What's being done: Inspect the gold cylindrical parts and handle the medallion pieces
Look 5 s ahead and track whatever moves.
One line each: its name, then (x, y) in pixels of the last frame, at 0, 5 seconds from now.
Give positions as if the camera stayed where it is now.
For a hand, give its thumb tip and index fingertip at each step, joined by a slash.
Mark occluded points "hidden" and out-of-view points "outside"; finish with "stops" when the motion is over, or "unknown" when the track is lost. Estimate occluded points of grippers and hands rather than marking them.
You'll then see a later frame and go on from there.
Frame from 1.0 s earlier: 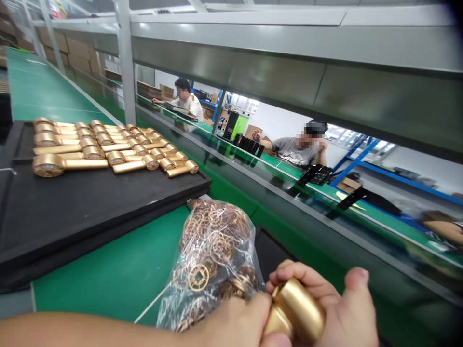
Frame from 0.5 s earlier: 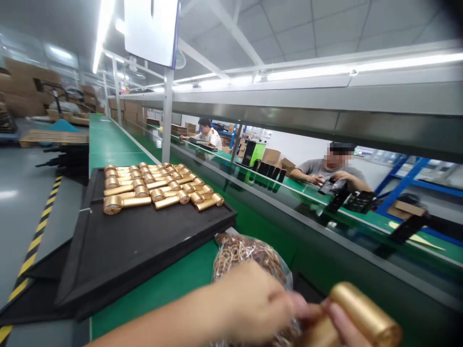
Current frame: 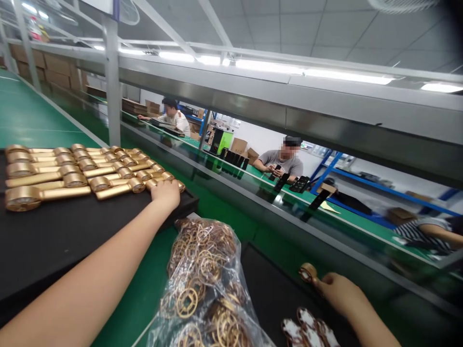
gold cylindrical part with handle: (172, 187) (248, 321)
left hand: (183, 191)/(177, 186) outside/(246, 284)
right hand: (309, 276)/(319, 288) (286, 272)/(249, 280)

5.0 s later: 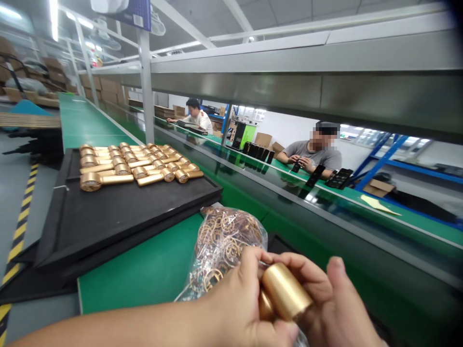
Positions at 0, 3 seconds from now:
gold cylindrical part with handle: (281, 294) outside
gold cylindrical part with handle: (156, 177) (268, 261)
left hand: (302, 339)/(275, 268) (284, 277)/(264, 274)
right hand: (327, 258)/(278, 264) (335, 283)/(334, 273)

